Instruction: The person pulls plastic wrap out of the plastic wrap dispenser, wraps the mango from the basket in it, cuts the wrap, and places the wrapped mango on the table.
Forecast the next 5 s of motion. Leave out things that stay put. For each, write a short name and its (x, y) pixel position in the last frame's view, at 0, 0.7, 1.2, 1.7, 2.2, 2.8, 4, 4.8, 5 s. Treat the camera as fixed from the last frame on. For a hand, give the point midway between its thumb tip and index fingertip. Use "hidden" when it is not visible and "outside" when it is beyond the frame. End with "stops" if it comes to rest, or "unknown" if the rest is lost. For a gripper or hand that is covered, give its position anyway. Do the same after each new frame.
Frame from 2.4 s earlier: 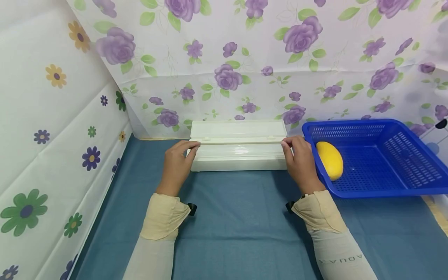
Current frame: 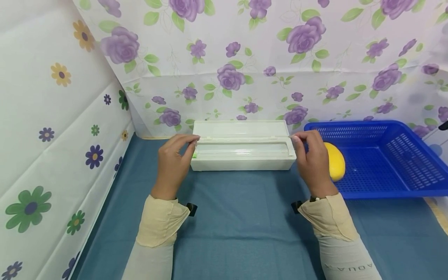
clear plastic wrap sheet: (244, 143) (246, 143) (247, 143) (248, 143) (248, 143) (249, 145) (249, 160) (248, 185) (248, 189)
left hand: (196, 139) (194, 138) (194, 138) (193, 138) (192, 139) (190, 140) (189, 169) (191, 209) (195, 216)
right hand: (290, 138) (295, 136) (299, 135) (301, 134) (306, 134) (308, 134) (311, 157) (305, 197) (303, 206)

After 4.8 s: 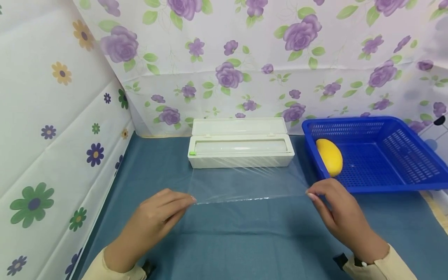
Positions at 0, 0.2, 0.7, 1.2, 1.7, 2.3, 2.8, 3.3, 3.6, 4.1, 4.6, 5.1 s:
clear plastic wrap sheet: (246, 180) (247, 185) (245, 195) stops
left hand: (191, 204) (195, 211) (198, 226) (198, 228) (200, 227) (201, 224) (202, 223) (202, 220) (202, 217) stops
right hand: (302, 192) (301, 201) (291, 217) (286, 223) (283, 224) (281, 225) (286, 215) (301, 196) (312, 181) (323, 166) (326, 158) (324, 154)

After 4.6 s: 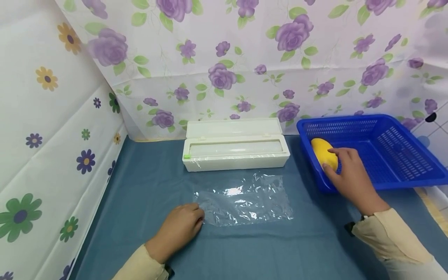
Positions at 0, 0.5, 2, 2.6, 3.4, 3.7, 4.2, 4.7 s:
yellow mango: (325, 155) (325, 154) (322, 152) (323, 153) (326, 148) (326, 144) (322, 139) (318, 137)
right hand: (321, 158) (320, 154) (318, 154) (319, 154) (323, 148) (322, 144) (319, 140) (316, 139)

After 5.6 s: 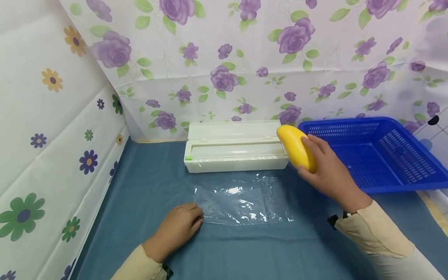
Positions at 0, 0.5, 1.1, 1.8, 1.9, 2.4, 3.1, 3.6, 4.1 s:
yellow mango: (297, 149) (274, 160) (260, 168) (244, 179) stops
right hand: (295, 152) (275, 164) (261, 172) (248, 180) (246, 182) (242, 182) (245, 178) (260, 181) (270, 195)

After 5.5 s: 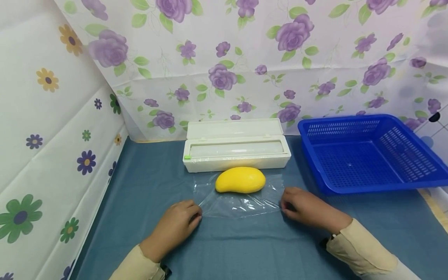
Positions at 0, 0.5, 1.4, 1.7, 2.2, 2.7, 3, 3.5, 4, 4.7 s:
clear plastic wrap sheet: (240, 200) (240, 198) (240, 187) (240, 184) (240, 181) (240, 180) (240, 180) (239, 180) (237, 179) (237, 177)
left hand: (200, 216) (198, 210) (197, 191) (197, 187) (198, 183) (198, 182) (198, 182) (198, 181) (196, 175) (237, 193)
right hand: (280, 209) (280, 200) (280, 182) (280, 179) (277, 173) (269, 167) (252, 175) (249, 173) (247, 170) (246, 169)

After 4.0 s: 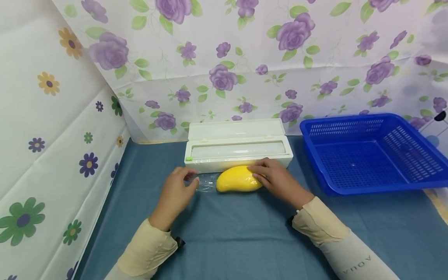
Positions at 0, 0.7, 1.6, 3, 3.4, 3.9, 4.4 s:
clear plastic wrap sheet: (239, 180) (238, 178) (238, 177) (241, 176) (241, 175) (241, 172) (241, 170)
left hand: (197, 176) (238, 194) (237, 185) (239, 185) (238, 183) (236, 180) (235, 176)
right hand: (248, 171) (247, 170) (243, 174) (245, 186) (244, 183) (243, 181) (242, 174)

